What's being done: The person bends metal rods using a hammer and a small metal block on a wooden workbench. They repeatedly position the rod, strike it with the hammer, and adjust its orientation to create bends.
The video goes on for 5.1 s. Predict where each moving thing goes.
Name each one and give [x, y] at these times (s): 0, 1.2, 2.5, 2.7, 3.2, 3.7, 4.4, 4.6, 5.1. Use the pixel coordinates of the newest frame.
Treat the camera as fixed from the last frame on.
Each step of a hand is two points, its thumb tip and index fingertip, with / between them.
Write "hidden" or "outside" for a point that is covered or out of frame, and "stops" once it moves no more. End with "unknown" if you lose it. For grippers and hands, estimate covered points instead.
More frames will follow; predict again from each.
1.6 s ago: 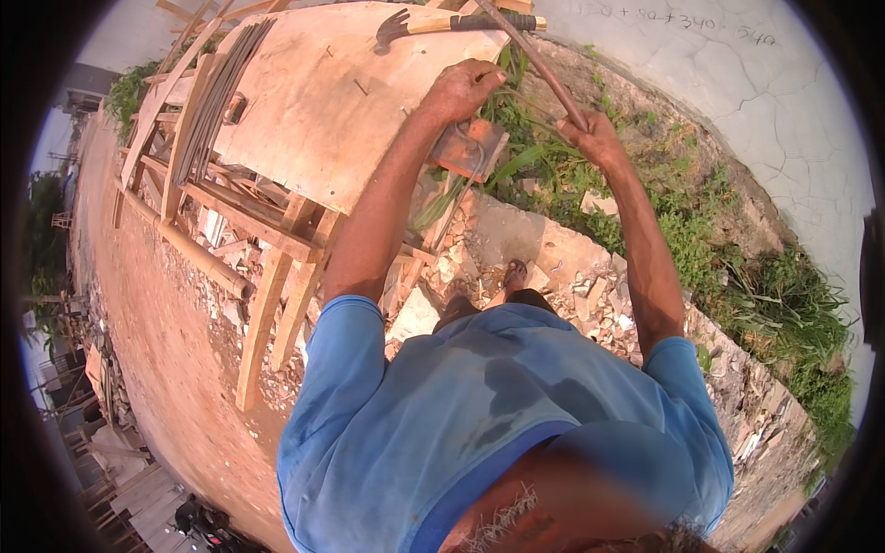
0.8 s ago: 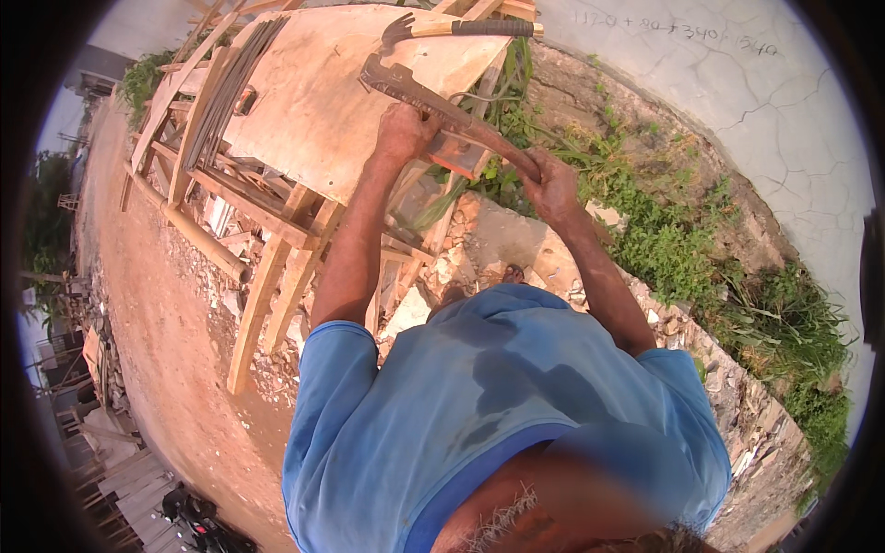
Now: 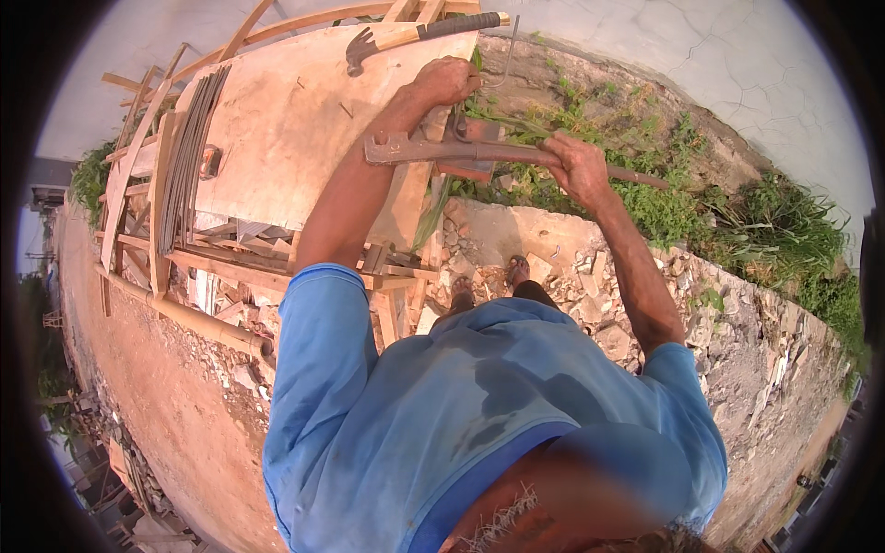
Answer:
rusty rebar bending wrench: [520, 155] [530, 152] [622, 165] [619, 167] [587, 136] [586, 111] [581, 113] [583, 114] [593, 115]
thin steel rod: [463, 108] [473, 113] [459, 129] [459, 132] [471, 132] [480, 135] [480, 133] stops
left hand: [478, 82]/[470, 81] [524, 81]/[511, 95] [521, 83]/[509, 99] [515, 94]/[502, 101] stops
right hand: [547, 162]/[542, 144] [545, 176]/[549, 162] [642, 205]/[647, 197] [635, 187]/[649, 189] [602, 146]/[614, 135] [592, 121]/[601, 104] [588, 122]/[595, 103] [618, 112]/[629, 99] [645, 100]/[656, 99]

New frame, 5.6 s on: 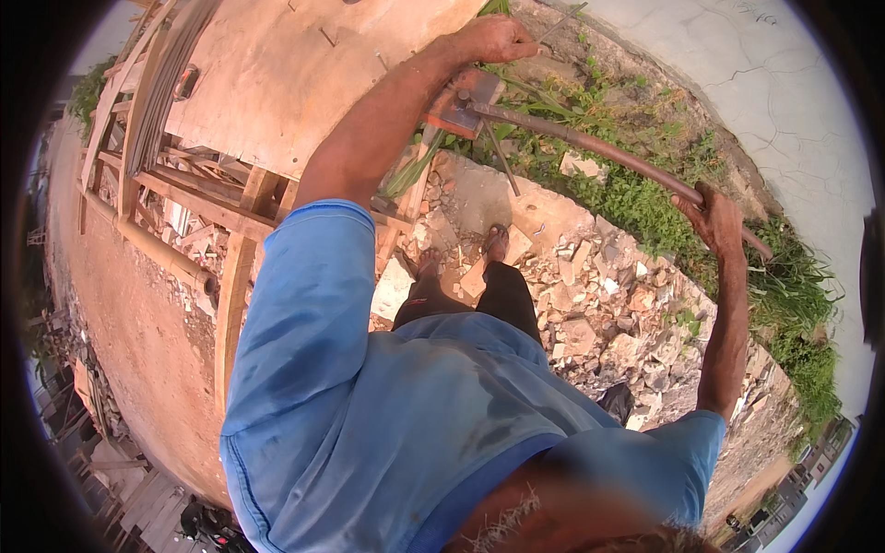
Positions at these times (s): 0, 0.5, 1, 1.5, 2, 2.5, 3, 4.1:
rusty rebar bending wrench: [625, 159] [645, 172] [627, 173] [627, 165] [611, 213] [589, 237] [567, 247] [571, 268]
thin steel rod: [473, 80] [484, 87] [480, 80] [476, 84] [492, 83] [501, 78] [512, 76] [508, 83]
left hand: [537, 51]/[524, 46] [540, 57]/[526, 53] [541, 55]/[525, 51] [537, 53]/[517, 50] [550, 56]/[538, 52] [557, 52]/[548, 50] [556, 52]/[552, 46] [556, 47]/[566, 40]
right hand: [673, 204]/[692, 205] [698, 209]/[713, 223] [676, 213]/[690, 235] [673, 199]/[686, 219] [644, 262]/[659, 284] [605, 298]/[617, 322] [578, 308]/[587, 332] [578, 334]/[592, 351]

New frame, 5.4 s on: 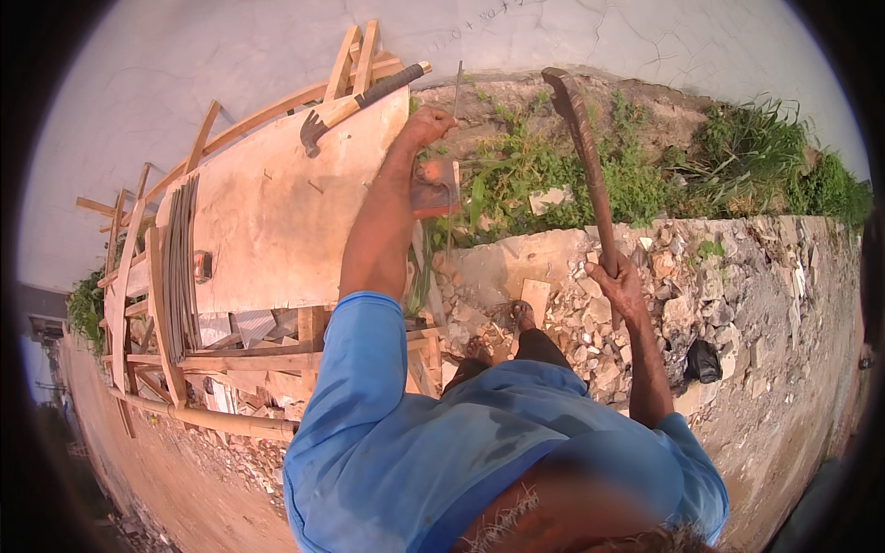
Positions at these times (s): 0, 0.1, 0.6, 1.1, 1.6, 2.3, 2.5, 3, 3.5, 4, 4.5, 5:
rusty rebar bending wrench: [599, 198] [602, 201] [555, 93] [536, 115] [473, 142] [517, 170] [519, 160] [513, 152] [517, 173] [524, 171] [529, 178] [516, 179]
thin steel rod: [440, 155] [435, 152] [494, 136] [509, 150] [475, 188] [488, 172] [486, 169] [459, 169] [466, 180] [462, 183] [460, 175] [468, 184]
left hand: [456, 121]/[452, 128] [452, 118]/[450, 127] [494, 127]/[496, 132] [516, 196]/[524, 197] [505, 241]/[486, 244] [505, 175]/[507, 184] [512, 163]/[505, 176] [431, 181]/[422, 189] [502, 157]/[476, 159] [514, 174]/[491, 171] [472, 164]/[462, 159] [512, 176]/[482, 167]
right hand: [592, 261]/[597, 269] [577, 235]/[584, 248] [555, 130]/[558, 131] [509, 91]/[505, 104] [433, 131]/[432, 134] [516, 199]/[510, 199] [515, 186]/[516, 193] [511, 173]/[509, 178] [516, 198]/[511, 200] [522, 198]/[525, 199] [522, 198]/[525, 201] [518, 206]/[520, 208]

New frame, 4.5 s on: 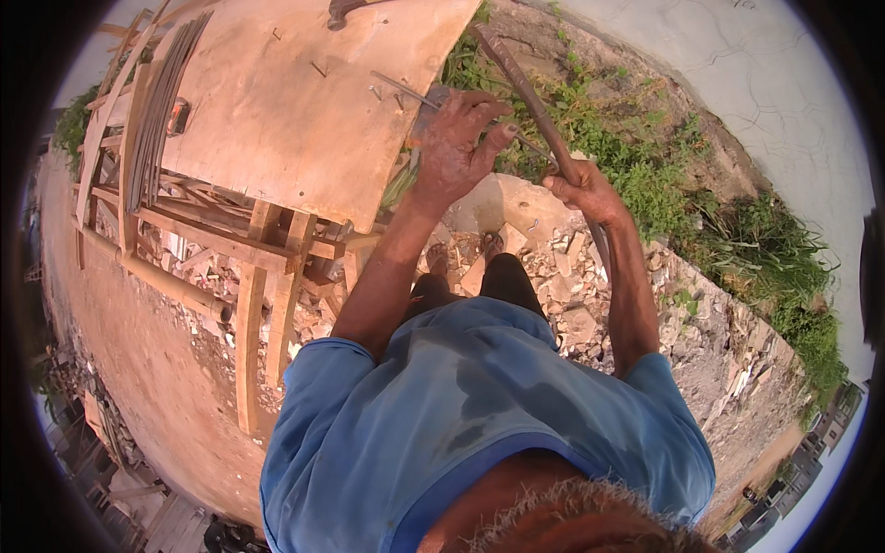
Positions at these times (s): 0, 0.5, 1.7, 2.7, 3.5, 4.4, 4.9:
rusty rebar bending wrench: [564, 160] [549, 153] [569, 131] [611, 108] [556, 123] [557, 122] [528, 119]
thin steel rod: [491, 122] [495, 134] [496, 100] [535, 46] [374, 76] [341, 76] [343, 84]
left hand: [510, 124]/[502, 111] [547, 154]/[520, 126] [442, 93]/[422, 76] [477, 80]/[486, 79] [361, 89]/[385, 89] [346, 77]/[344, 73] [354, 78]/[355, 75]
right hand: [544, 178]/[546, 179] [536, 182]/[537, 183] [549, 164]/[548, 166] [592, 132]/[581, 143] [547, 155]/[536, 149] [550, 153]/[555, 150] [538, 147]/[535, 158]

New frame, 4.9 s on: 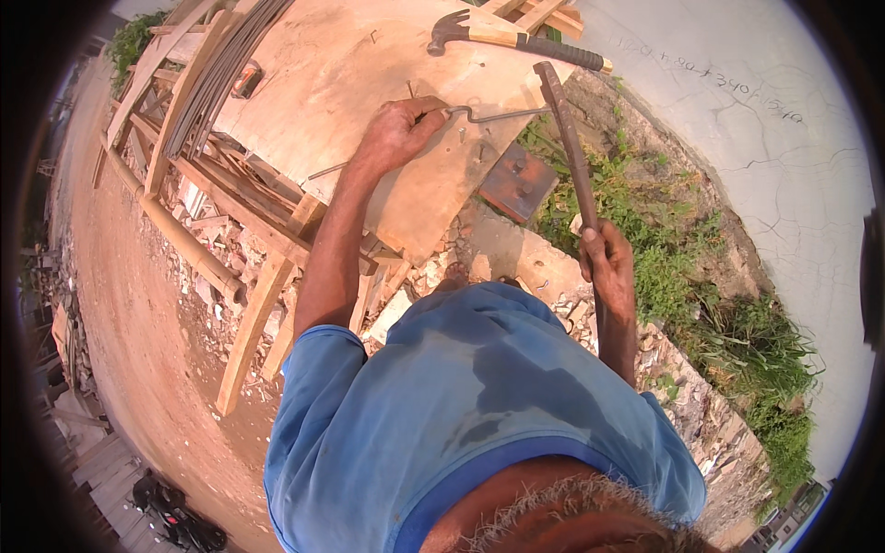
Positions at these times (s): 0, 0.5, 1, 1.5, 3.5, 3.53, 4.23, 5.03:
rusty rebar bending wrench: [586, 200] [622, 258] [618, 242] [570, 174] [592, 232] [589, 233] [552, 245] [540, 293]
thin steel rod: [431, 113] [491, 210] [470, 201] [461, 148] [478, 173] [476, 176] [439, 206] [480, 270]
left hand: [446, 112]/[443, 108] [502, 209]/[502, 191] [472, 219]/[488, 201] [457, 161]/[476, 155] [473, 79]/[482, 88] [460, 86]/[471, 95] [407, 141]/[418, 115] [353, 172]/[344, 163]
right hand: [589, 228]/[582, 236] [621, 280]/[611, 287] [607, 263]/[609, 260] [561, 187]/[557, 184] [557, 238]/[556, 238] [553, 240]/[553, 240] [520, 251]/[520, 247] [525, 297]/[528, 300]

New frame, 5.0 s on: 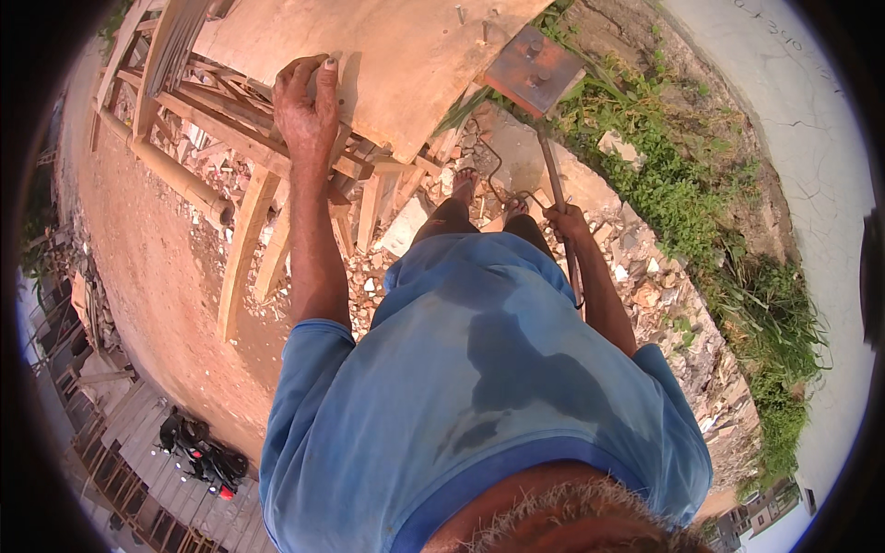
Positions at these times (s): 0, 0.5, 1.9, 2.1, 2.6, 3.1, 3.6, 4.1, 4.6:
rusty rebar bending wrench: [561, 207] [536, 177] [567, 199] [579, 205] [588, 200] [643, 174] [602, 62] [649, 125] [626, 121]
thin steel rod: [495, 177] [467, 162] hidden hidden hidden hidden hidden hidden hidden
thin steel rod: hidden hidden hidden hidden outside outside [574, 14] [542, 45] [536, 64]
left hand: [333, 65]/[326, 59] [305, 64]/[317, 59] [215, 45]/[207, 45] [198, 57]/[193, 54] [201, 46]/[199, 52] [250, 77]/[268, 100] [581, 146]/[587, 169] [546, 134]/[541, 138] [490, 47]/[457, 18]
right hand: [544, 210]/[548, 214] [488, 158]/[495, 159] [594, 238]/[599, 242] [603, 242]/[606, 248] [591, 210]/[593, 217] [627, 163]/[628, 167] [569, 53]/[555, 37] [618, 128]/[605, 122] [600, 134]/[590, 129]

